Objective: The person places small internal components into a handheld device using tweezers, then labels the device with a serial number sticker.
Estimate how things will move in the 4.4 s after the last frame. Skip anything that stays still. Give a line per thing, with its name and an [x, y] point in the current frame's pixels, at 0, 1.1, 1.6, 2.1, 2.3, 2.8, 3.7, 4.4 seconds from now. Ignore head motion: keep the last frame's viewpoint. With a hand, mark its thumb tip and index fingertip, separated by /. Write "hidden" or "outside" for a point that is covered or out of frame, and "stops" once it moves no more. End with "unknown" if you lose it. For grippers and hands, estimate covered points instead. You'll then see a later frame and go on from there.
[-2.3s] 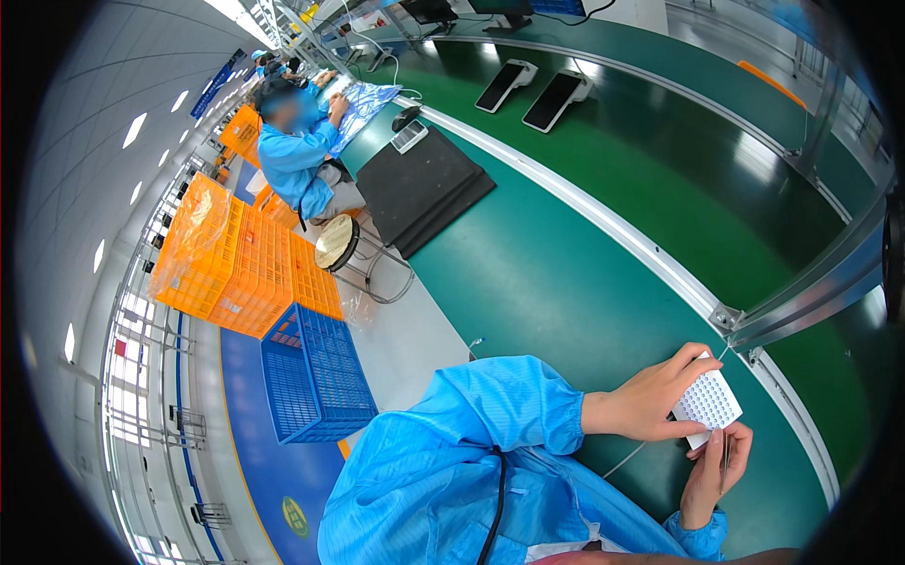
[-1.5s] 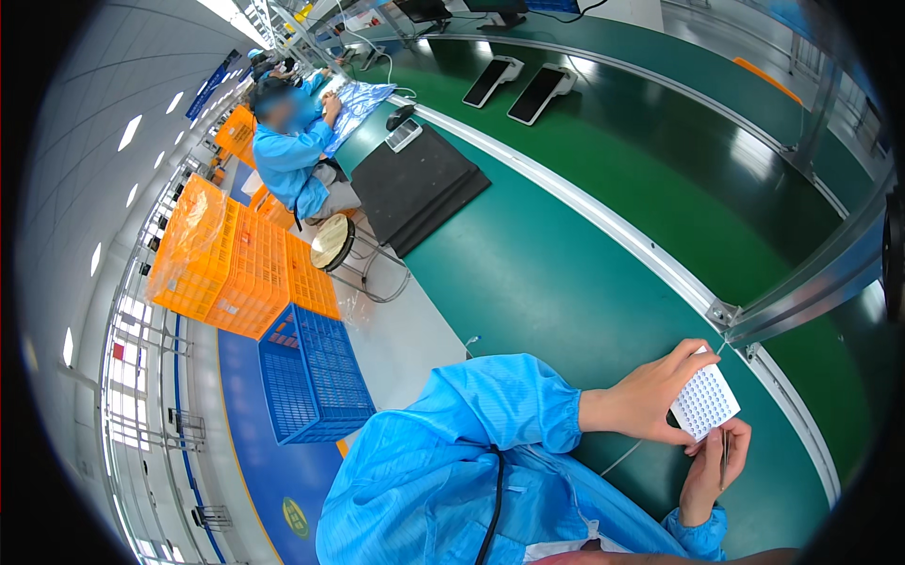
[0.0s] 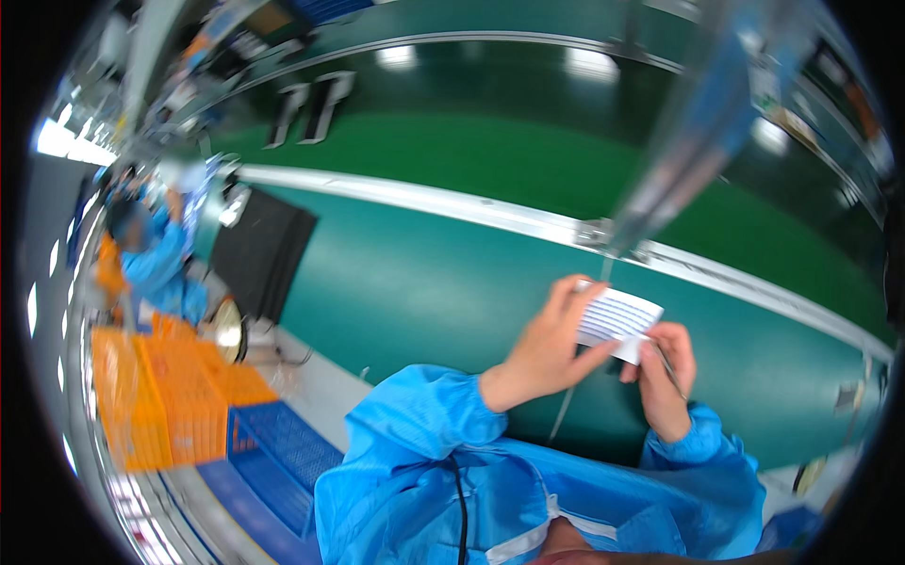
white sticker sheet with blue dots: [617, 321] [599, 310] [599, 309] [599, 309] [600, 309] [599, 308] [600, 308] hidden
metal tweezers: [667, 367] [662, 343] [659, 345] [660, 345] stops
left hand: [610, 347]/[600, 285] [586, 328]/[584, 277] stops
right hand: [645, 345]/[645, 331] [659, 340]/[655, 327] stops

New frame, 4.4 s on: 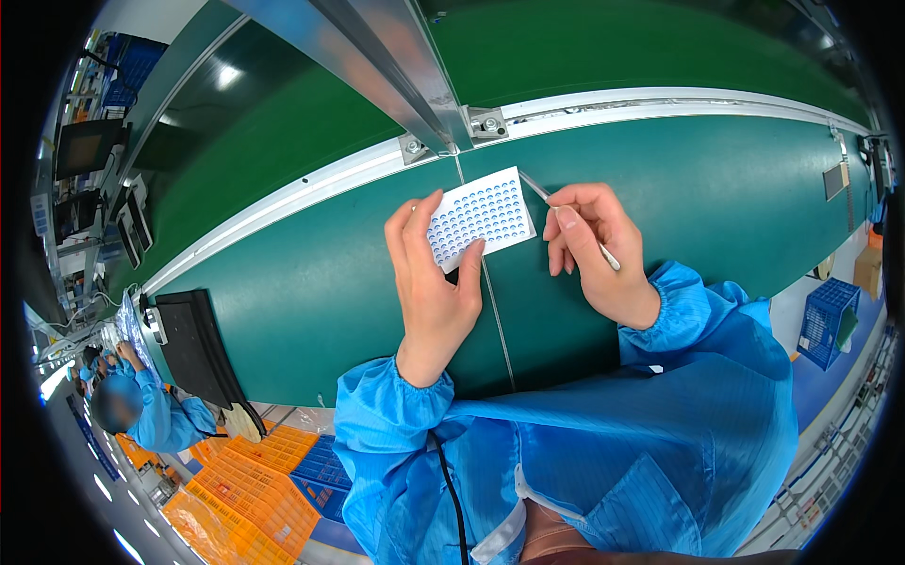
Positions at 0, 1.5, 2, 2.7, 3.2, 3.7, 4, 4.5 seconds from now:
white sticker sheet with blue dots: hidden [485, 237] [456, 240] [456, 220] [464, 223] [450, 211] [451, 207] [441, 199]
metal tweezers: [568, 220] [590, 148] [572, 112] [575, 127] [532, 126] [589, 195] [510, 275] [516, 251]
right hand: [565, 218]/[552, 204] [566, 145]/[566, 140] [574, 133]/[575, 124] [555, 131]/[564, 140] [519, 148]/[537, 149] [558, 190]/[571, 173] [489, 273]/[481, 253] [495, 258]/[483, 222]

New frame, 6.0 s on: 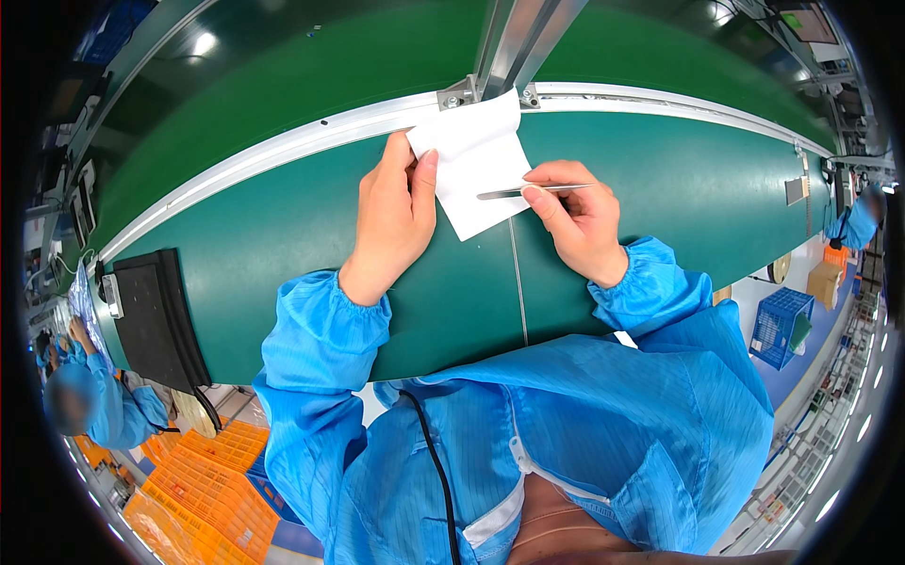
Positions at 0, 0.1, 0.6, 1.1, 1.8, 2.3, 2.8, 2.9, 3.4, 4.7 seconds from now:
metal tweezers: [532, 191] [533, 188] [518, 192] [531, 186] [562, 165] [575, 170] [561, 169] [556, 169] [531, 171] [488, 201]
left hand: [435, 158]/[431, 148] [434, 157]/[428, 146] [439, 161]/[432, 157] [437, 161]/[436, 147] [436, 158]/[436, 138] [437, 161]/[437, 145] [438, 159]/[437, 147] [438, 157]/[435, 149] [437, 153]/[439, 152] [431, 147]/[422, 166]
right hand: [527, 195]/[524, 179] [526, 198]/[522, 181] [518, 205]/[511, 187] [525, 196]/[518, 181] [551, 164]/[547, 160] [566, 168]/[563, 161] [549, 168]/[547, 162] [543, 170]/[544, 164] [521, 173]/[522, 170] [477, 207]/[478, 201]

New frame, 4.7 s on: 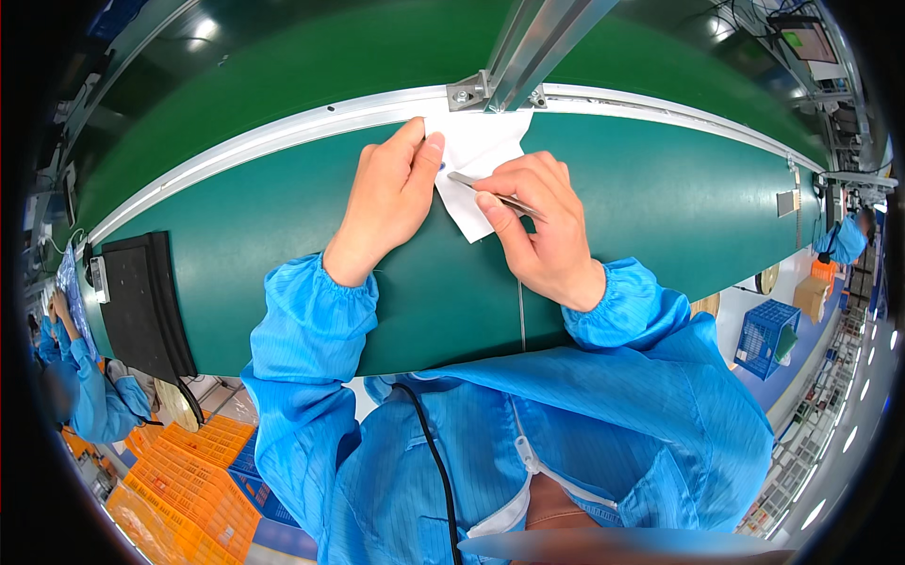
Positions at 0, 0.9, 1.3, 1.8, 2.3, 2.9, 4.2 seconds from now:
white sticker sheet with blue dots: [479, 169] [484, 162] [484, 156] [487, 154] [501, 140] [502, 142] [473, 138]
metal tweezers: [496, 195] [501, 201] [512, 174] [561, 139] [569, 138] [572, 135] [594, 170]
left hand: [440, 139]/[428, 158] [439, 139]/[425, 164] [442, 150]/[442, 139] [443, 147]/[436, 136] [453, 127]/[440, 124] [455, 130]/[441, 128] [432, 139]/[431, 134]
right hand: [485, 201]/[486, 194] [491, 208]/[500, 188] [513, 194]/[518, 165] [567, 163]/[568, 138] [564, 151]/[579, 143] [568, 145]/[583, 141] [612, 176]/[617, 161]

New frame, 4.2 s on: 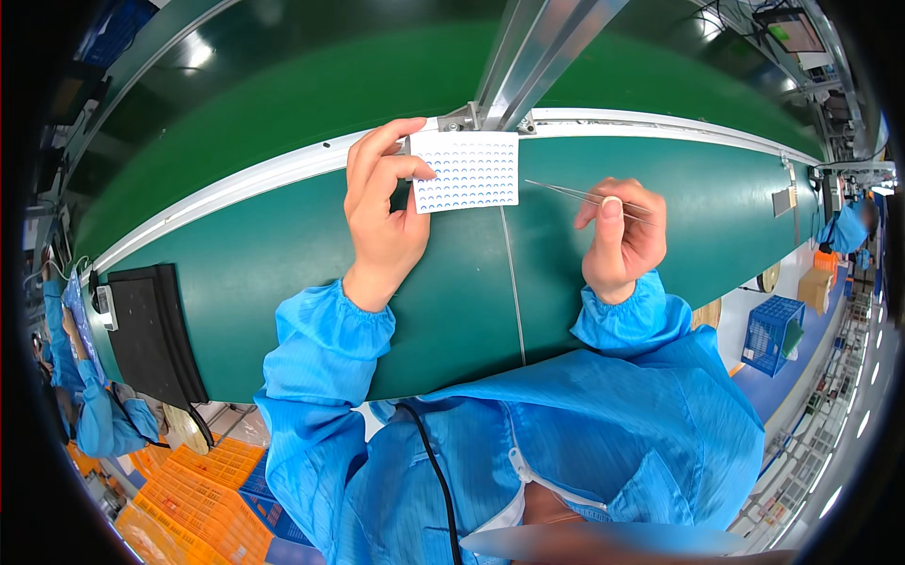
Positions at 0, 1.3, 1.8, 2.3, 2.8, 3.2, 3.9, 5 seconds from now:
white sticker sheet with blue dots: [465, 171] [469, 171] [496, 138] [500, 139] [492, 139] [491, 145] [481, 152] [508, 162]
metal tweezers: [583, 196] [573, 189] [566, 180] [566, 158] [556, 158] [545, 167] [526, 197] [531, 210]
left hand: [426, 173]/[424, 169] [446, 182]/[429, 158] [472, 143]/[456, 122] [481, 138]/[463, 126] [482, 137]/[464, 131] [476, 138]/[459, 129] [467, 146]/[449, 135] [498, 153]/[480, 131]
right hand: [600, 201]/[605, 186] [591, 196]/[590, 175] [577, 198]/[582, 177] [588, 190]/[590, 159] [571, 177]/[574, 157] [567, 182]/[566, 159] [557, 176]/[558, 177] [516, 222]/[527, 224]

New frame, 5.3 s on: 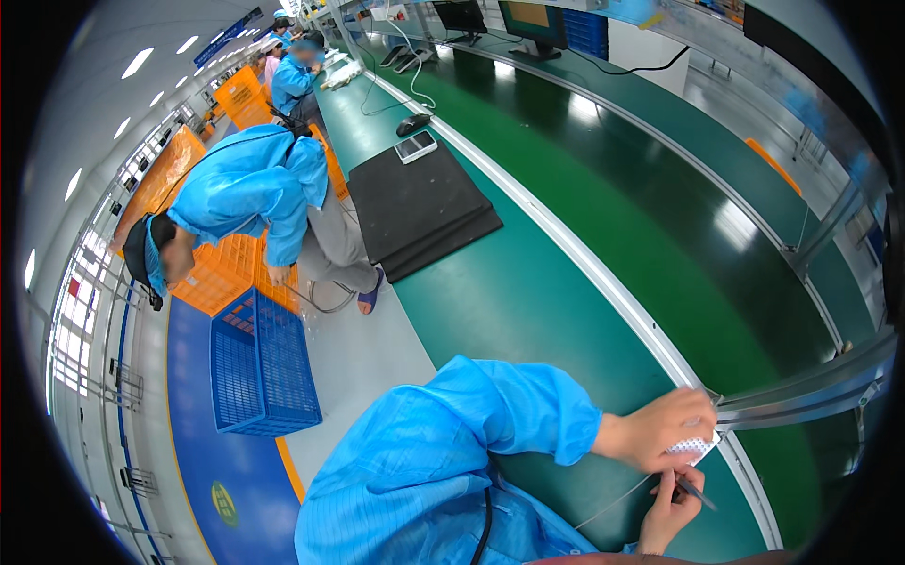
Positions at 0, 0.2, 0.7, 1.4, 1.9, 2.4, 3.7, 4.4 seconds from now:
white sticker sheet with blue dots: [692, 442] [686, 423] stops
metal tweezers: [693, 490] [691, 492] [693, 480] [709, 476] [721, 473] hidden hidden [646, 485]
left hand: [691, 456]/[702, 441] [670, 498]/[682, 487] [681, 486]/[682, 477] [687, 496]/[696, 491] [680, 502]/[690, 486] [652, 523]/[685, 481] [666, 507]/[677, 480] [647, 505]/[654, 479]
right hand: [669, 472]/[672, 472] [669, 475]/[671, 473] [663, 483]/[664, 479] [690, 478]/[694, 471] [699, 457]/[698, 447] [708, 478]/[703, 467] [690, 486]/[675, 472] [661, 487]/[646, 479]

